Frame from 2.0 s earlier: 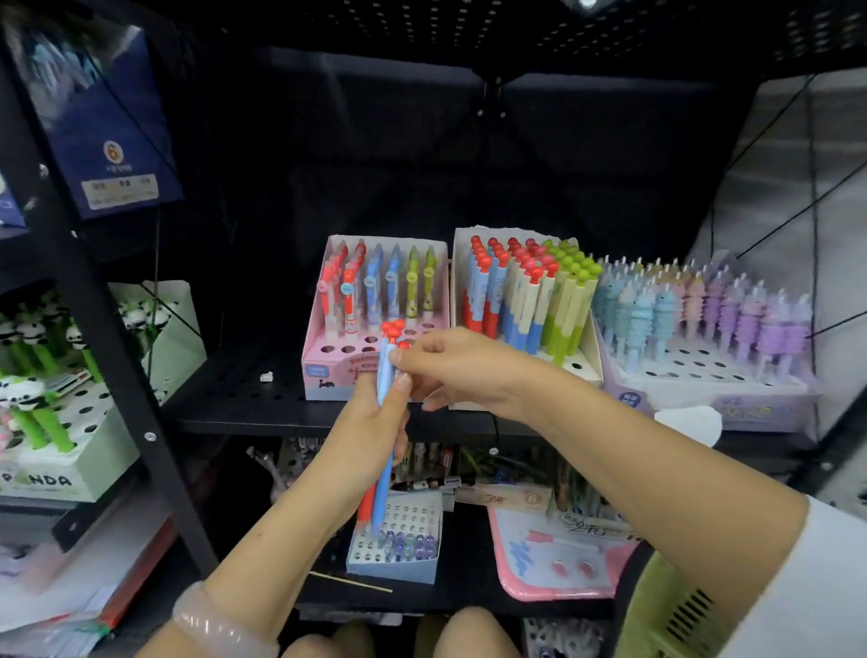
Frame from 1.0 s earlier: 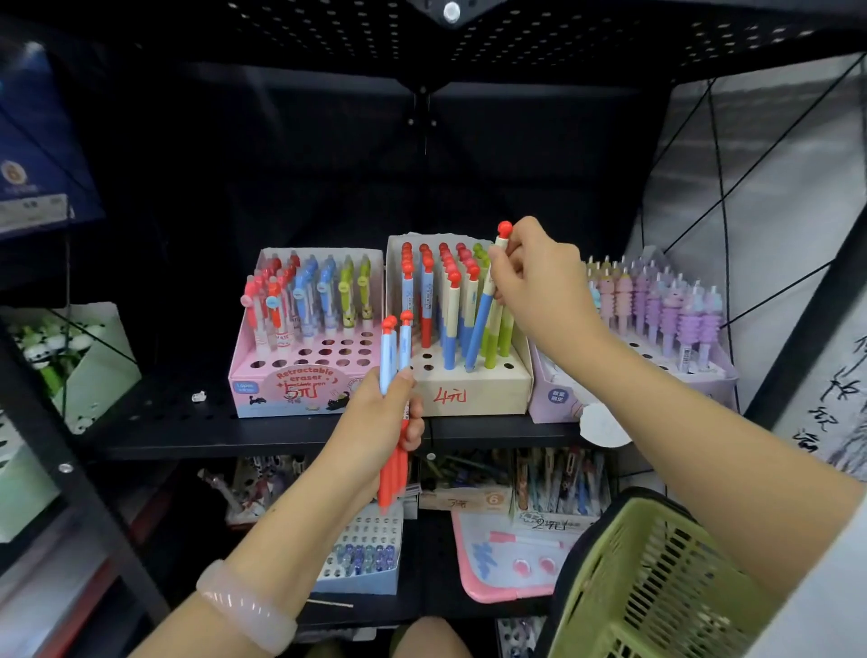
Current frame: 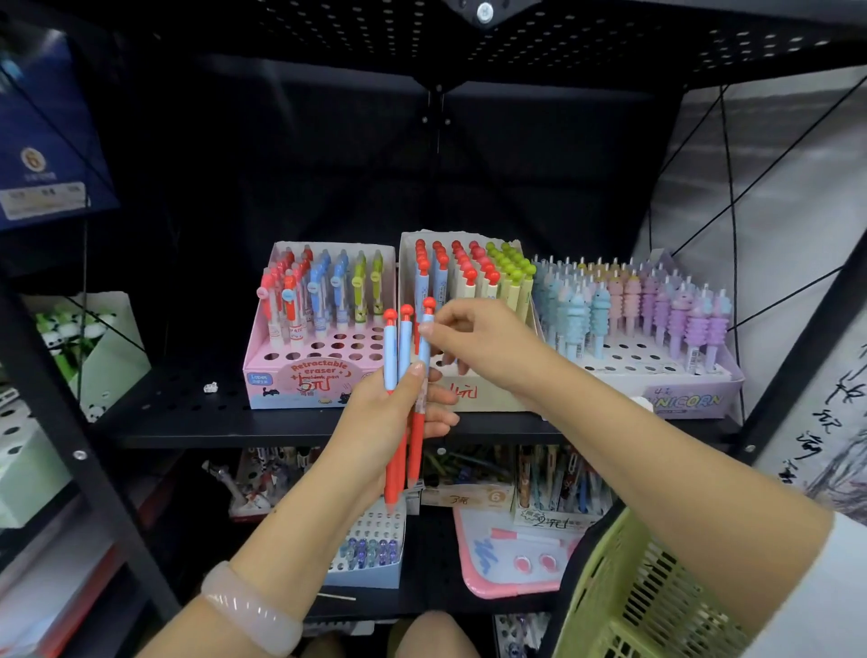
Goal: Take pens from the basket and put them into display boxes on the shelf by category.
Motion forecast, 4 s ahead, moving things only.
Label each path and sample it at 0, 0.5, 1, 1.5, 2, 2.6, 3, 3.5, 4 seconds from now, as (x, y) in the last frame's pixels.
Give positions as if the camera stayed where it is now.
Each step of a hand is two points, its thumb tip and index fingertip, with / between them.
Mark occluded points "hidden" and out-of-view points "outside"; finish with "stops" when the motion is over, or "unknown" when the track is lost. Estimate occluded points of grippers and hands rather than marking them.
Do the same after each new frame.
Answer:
light blue and red pen: (421, 387) (453, 285) (438, 306) hidden hidden hidden hidden hidden hidden
light blue and red pen: (404, 400) (370, 401) (376, 395) (436, 283) (434, 292) (427, 305) (423, 314) stops
light blue and red pen: (392, 404) (358, 416) (359, 410) (349, 420) (354, 418) (398, 352) (451, 310) stops
left hand: (418, 358)/(440, 372) (380, 364)/(405, 376) (383, 366)/(403, 364) (373, 375)/(390, 392) (365, 382)/(372, 396) (388, 362)/(414, 354) (383, 388)/(387, 360) (490, 440)/(508, 422) outside
right hand: (419, 318)/(421, 340) (457, 232)/(474, 241) (431, 255)/(442, 244) (437, 243)/(446, 257) (433, 251)/(442, 259) (396, 314)/(398, 330) (450, 279)/(458, 284) (523, 369)/(536, 393) outside

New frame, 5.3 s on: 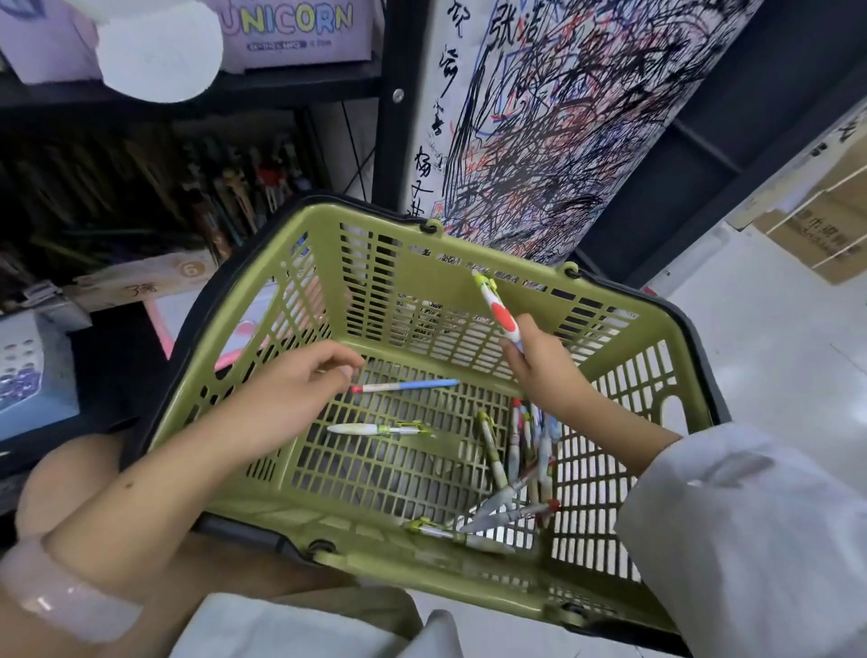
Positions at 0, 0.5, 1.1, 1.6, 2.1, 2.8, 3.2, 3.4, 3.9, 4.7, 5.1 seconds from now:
blue and white pen with red spot: (504, 320) (500, 415) (483, 401) (421, 362) (242, 274) outside hidden hidden hidden hidden hidden
left hand: (356, 365)/(376, 362) (355, 366)/(375, 364) (352, 362)/(374, 360) (342, 353)/(367, 354) (317, 261)/(317, 250) outside unknown
right hand: (500, 340)/(510, 342) (503, 430)/(536, 404) (476, 452)/(492, 427) (430, 398)/(446, 365) (235, 337)/(197, 294) outside unknown

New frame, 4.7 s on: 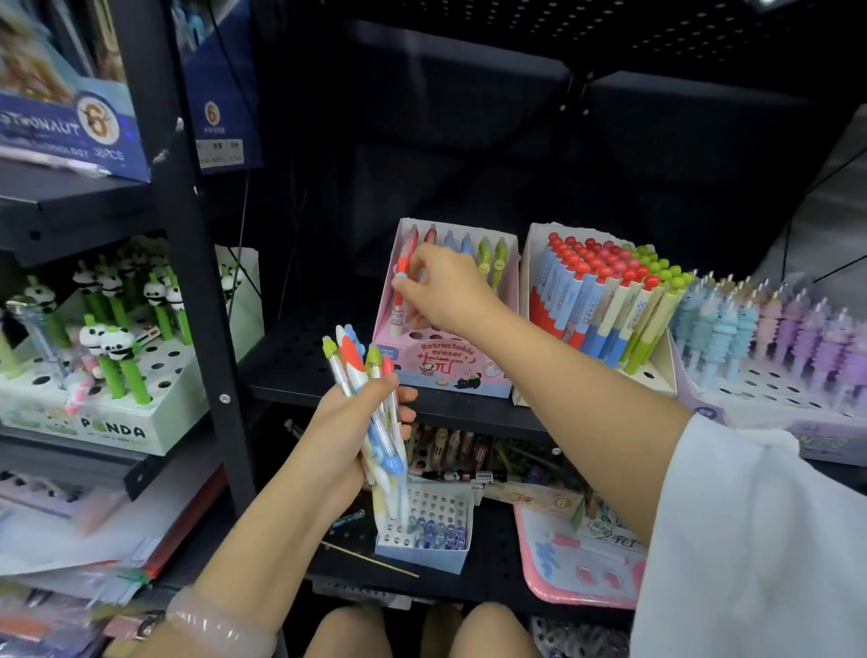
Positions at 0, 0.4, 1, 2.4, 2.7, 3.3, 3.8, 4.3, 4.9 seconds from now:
pink and white pen: (393, 407) hidden hidden (413, 385) (425, 377) (442, 284) (427, 285) stops
green and white pen: hidden hidden (415, 369) (399, 371) (401, 379) (382, 410) (389, 425) (407, 429) (451, 342)
blue and white pen with red spot: (368, 404) (374, 403) (405, 389) (384, 389) (384, 390) (362, 402) (357, 402) (362, 399) (402, 400)
blue and white pen with red spot: hidden hidden hidden hidden hidden (355, 367) (346, 362) (349, 363) (399, 361)
green and white pen: (352, 407) (358, 407) (385, 395) (368, 395) (368, 399) (347, 409) (342, 412) (351, 411) (385, 412)
left hand: (395, 377)/(409, 386) (402, 371)/(411, 369) (427, 352)/(433, 368) (414, 350)/(421, 357) (417, 363)/(422, 367) (392, 371)/(399, 378) (386, 365)/(388, 368) (395, 363)/(396, 365) (434, 377)/(436, 376)
right hand: (395, 272)/(407, 281) (365, 351)/(372, 363) (437, 281)/(433, 291) (410, 335)/(391, 341) (417, 308)/(423, 323) (431, 244)/(453, 248) (418, 276)/(441, 240) (389, 408)/(372, 361) (450, 293)/(442, 301)

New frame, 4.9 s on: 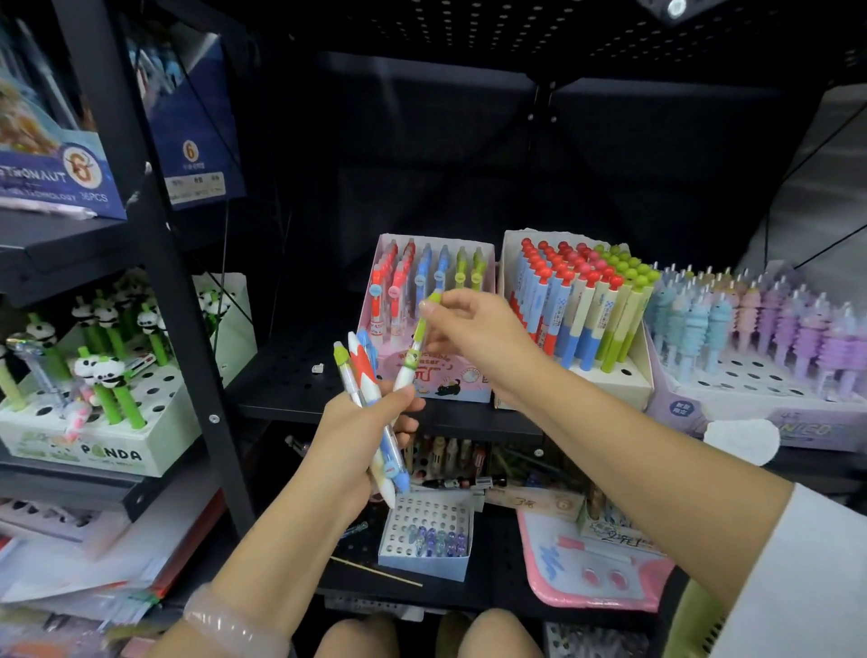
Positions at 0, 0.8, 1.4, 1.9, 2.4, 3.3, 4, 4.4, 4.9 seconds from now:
green and white pen: (415, 353) (457, 291) (456, 286) (456, 286) hidden hidden hidden hidden hidden
blue and white pen with red spot: (379, 411) (375, 423) (397, 359) (394, 395) (446, 272) (440, 292) hidden hidden hidden
blue and white pen with red spot: (374, 373) (362, 373) (356, 406) (353, 395) (354, 407) (351, 408) (437, 270) (419, 294) (418, 286)
green and white pen: (363, 423) (360, 434) (358, 434) (349, 425) (345, 423) (341, 429) (352, 446) (357, 434) (380, 413)
left hand: (409, 387)/(411, 386) (400, 382)/(396, 407) (395, 384)/(398, 398) (389, 369)/(382, 393) (352, 358)/(375, 379) (357, 363)/(387, 380) (364, 382)/(376, 412) (368, 401)/(374, 401) (375, 372)/(395, 375)
right hand: (419, 305)/(412, 313) (461, 276)/(472, 262) (396, 325)/(399, 344) (387, 394)/(378, 375) (432, 247)/(434, 245) (438, 259)/(442, 235) (450, 212)/(457, 203) (416, 276)/(424, 261) (377, 327)/(386, 329)

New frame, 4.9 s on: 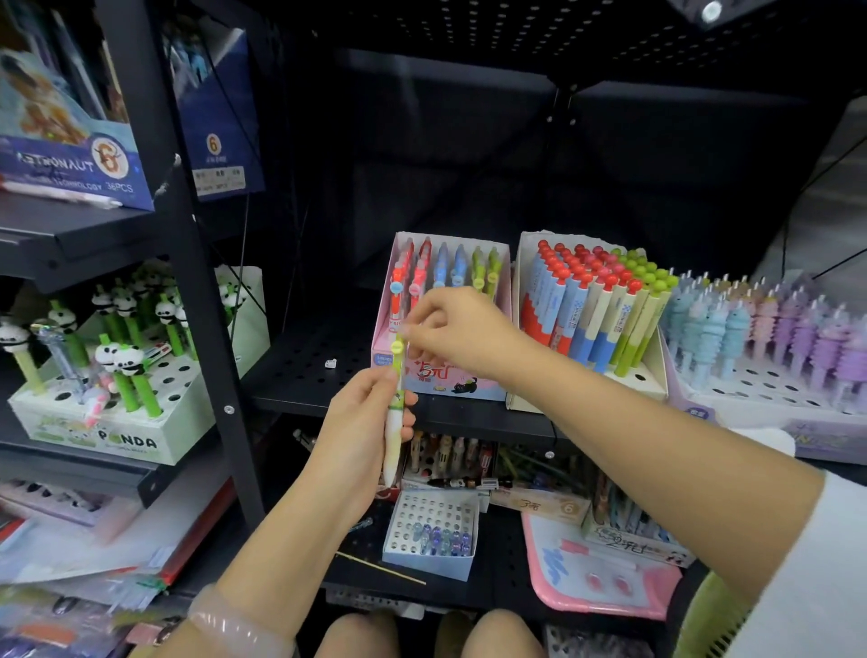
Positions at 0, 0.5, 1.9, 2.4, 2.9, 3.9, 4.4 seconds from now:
green and white pen: (394, 410) (491, 276) (476, 294) stops
red and white pen: hidden hidden hidden hidden hidden outside (709, 642)
bunch of assorted pens: hidden hidden outside outside outside outside (804, 655)
left hand: (390, 368)/(410, 372) (401, 364)/(416, 352) (631, 499)/(664, 499) outside outside (797, 621)/outside (691, 535)/(722, 557)
right hand: (394, 324)/(403, 326) (500, 213)/(511, 206) (663, 460)/(631, 449) outside outside (759, 624)/(724, 631) (691, 516)/(661, 549)

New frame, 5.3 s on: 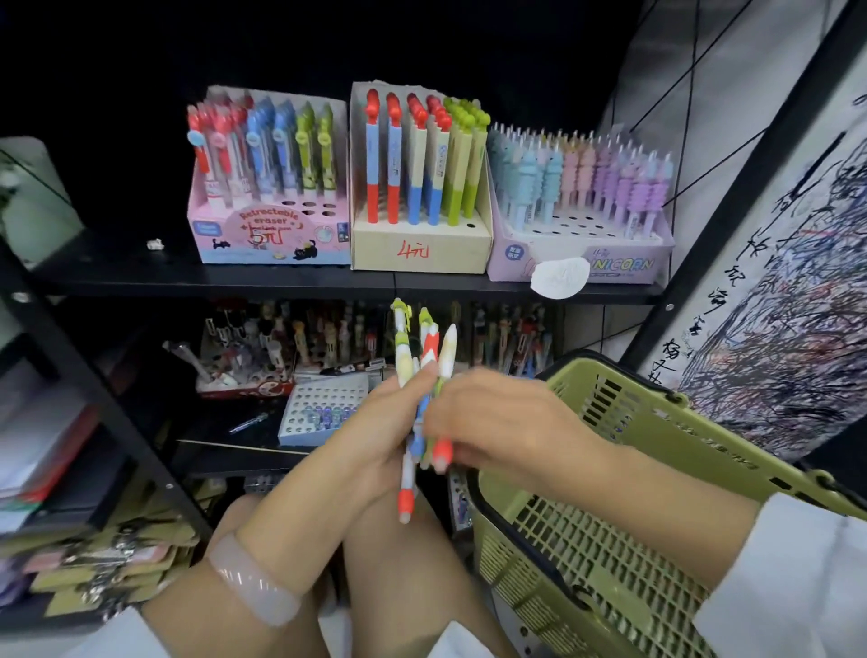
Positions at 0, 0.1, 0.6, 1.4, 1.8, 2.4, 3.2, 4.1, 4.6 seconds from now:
red and white pen: (444, 400) (434, 338) (285, 243) (249, 154) (233, 144) (233, 144) (233, 144) (233, 144) hidden
green and white pen: hidden (406, 421) (258, 277) (192, 252) (190, 249) (223, 227) (238, 222) (301, 158) hidden
bunch of assorted pens: (413, 400) (382, 396) (204, 278) (127, 250) (127, 245) (114, 257) (151, 226) (140, 231) (142, 233)
left hand: (439, 362)/(458, 378) (413, 363)/(424, 380) (240, 246)/(257, 232) (172, 233)/(198, 239) (164, 218)/(192, 220) (145, 232)/(171, 237) (193, 235)/(199, 230) (201, 240)/(220, 248) (206, 227)/(232, 242)
right hand: (426, 420)/(424, 417) (414, 345)/(409, 327) (284, 163)/(276, 134) (272, 159)/(275, 175) (192, 259)/(208, 267) (283, 202)/(260, 185) (228, 157)/(250, 182) (291, 127)/(312, 126) (207, 154)/(176, 137)

